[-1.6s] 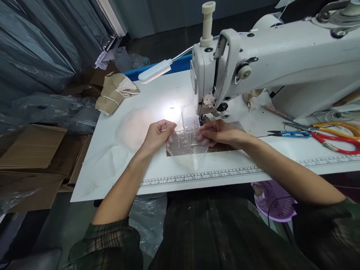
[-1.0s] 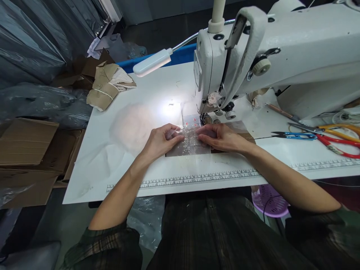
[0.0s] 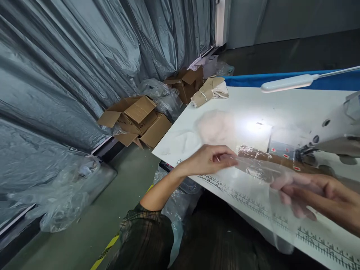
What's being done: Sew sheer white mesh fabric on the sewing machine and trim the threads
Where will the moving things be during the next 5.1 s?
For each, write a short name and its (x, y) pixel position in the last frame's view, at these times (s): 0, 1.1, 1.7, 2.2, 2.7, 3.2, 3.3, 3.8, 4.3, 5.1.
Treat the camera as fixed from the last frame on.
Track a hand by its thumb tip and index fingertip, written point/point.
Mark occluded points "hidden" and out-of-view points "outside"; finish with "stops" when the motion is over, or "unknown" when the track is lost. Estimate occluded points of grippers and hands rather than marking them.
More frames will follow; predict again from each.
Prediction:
sheer white mesh piece: (264, 187) (223, 165) (200, 139) (191, 137) (191, 137) (191, 137) (191, 137) (191, 137) (191, 137) (180, 137)
sheer white mesh piece: (183, 141) (159, 138) (155, 146) (181, 182) (179, 190) hidden hidden hidden hidden hidden
left hand: (237, 162)/(235, 160) (159, 129)/(159, 131) (152, 129)/(155, 133) (179, 172)/(183, 166) (187, 181)/(187, 181) unknown
right hand: (287, 187)/(279, 195) (218, 154)/(214, 164) (207, 139)/(207, 123) (191, 171)/(187, 167) (239, 193)/(230, 183) (238, 190)/(229, 182) (238, 190)/(229, 182) (239, 188)/(228, 183) (275, 188)/(265, 183) (272, 193)/(260, 187)

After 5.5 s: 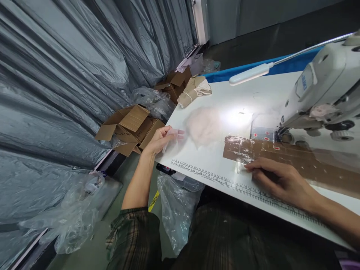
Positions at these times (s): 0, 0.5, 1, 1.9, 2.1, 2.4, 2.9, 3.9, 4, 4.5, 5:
sheer white mesh piece: (175, 143) (265, 149) (262, 152) (254, 153) (222, 159) (168, 142) (171, 140) stops
sheer white mesh piece: hidden hidden hidden hidden hidden hidden (204, 131) (266, 171) (264, 167) (274, 164) (271, 160)
left hand: (181, 136)/(176, 138) (277, 152)/(275, 137) (266, 149)/(262, 134) (257, 151)/(254, 145) (232, 153)/(230, 149) (175, 134)/(170, 129) (201, 126)/(200, 124) (263, 165)/(264, 165) (257, 149)/(258, 147) (290, 155)/(275, 152) (276, 143)/(266, 134)
right hand: (254, 174)/(246, 171) (277, 160)/(266, 147) (285, 144)/(282, 152) (279, 154)/(277, 159) (278, 157)/(273, 159) (277, 156)/(273, 158) (277, 157)/(275, 159) (288, 148)/(283, 151) (289, 147)/(285, 150) (296, 138)/(279, 143) (282, 147)/(281, 147)

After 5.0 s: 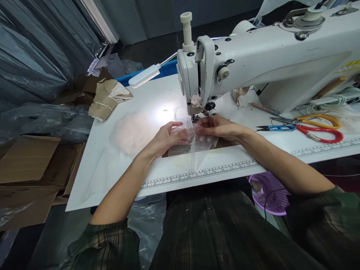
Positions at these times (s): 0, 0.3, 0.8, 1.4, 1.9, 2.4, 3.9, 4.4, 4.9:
left hand: (189, 133)/(184, 127) (194, 142)/(190, 126) (192, 142)/(191, 128) (191, 139)/(186, 126) (191, 144)/(185, 145) (195, 142)/(189, 132) (195, 143)/(190, 130) (195, 142)/(190, 131) (200, 148)/(194, 143)
right hand: (194, 134)/(195, 133) (195, 134)/(195, 134) (194, 136)/(195, 135) (199, 128)/(201, 131) (194, 148)/(192, 148) (196, 143)/(195, 141) (194, 146)/(191, 142) (197, 142)/(200, 143) (195, 138)/(198, 140)

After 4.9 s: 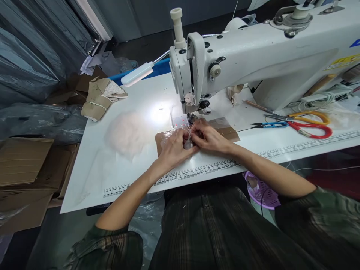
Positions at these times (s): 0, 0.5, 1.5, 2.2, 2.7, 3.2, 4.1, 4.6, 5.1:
sheer white mesh piece: (186, 140) (183, 135) (180, 134) (177, 141) (181, 142) (184, 142) (193, 145) (200, 149) (198, 146)
left hand: (196, 146)/(190, 141) (187, 145)/(188, 147) (180, 148)/(180, 144) (170, 151)/(171, 151) (175, 153)/(177, 155) (186, 151)/(185, 146) (184, 162)/(185, 152) (193, 149)/(192, 151) (191, 142)/(184, 129)
right hand: (191, 136)/(194, 138) (192, 135)/(193, 136) (193, 135)/(190, 132) (193, 140)/(191, 142) (192, 143)/(193, 148) (192, 138)/(193, 142) (206, 130)/(205, 135) (204, 141)/(202, 143) (224, 127)/(221, 129)

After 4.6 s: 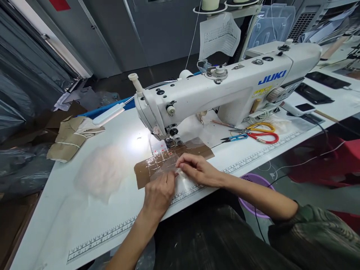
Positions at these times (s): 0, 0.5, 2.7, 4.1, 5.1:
sheer white mesh piece: (179, 174) (178, 171) (166, 167) (164, 170) (160, 163)
left hand: (173, 174)/(173, 177) (169, 169)/(163, 156) (170, 168)/(172, 164) (166, 167)/(171, 164) (160, 140)/(163, 144)
right hand: (180, 166)/(178, 168) (196, 149)/(195, 150) unknown

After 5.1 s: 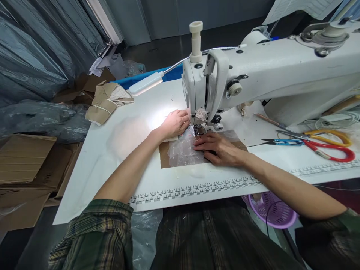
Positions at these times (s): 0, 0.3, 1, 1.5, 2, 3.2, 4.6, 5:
right hand: (205, 153)/(193, 153) (203, 153)/(191, 151) (244, 145)/(231, 141) (273, 143)/(269, 143) (274, 140)/(273, 131) (202, 145)/(193, 140) (203, 148)/(193, 147) (209, 144)/(197, 142)

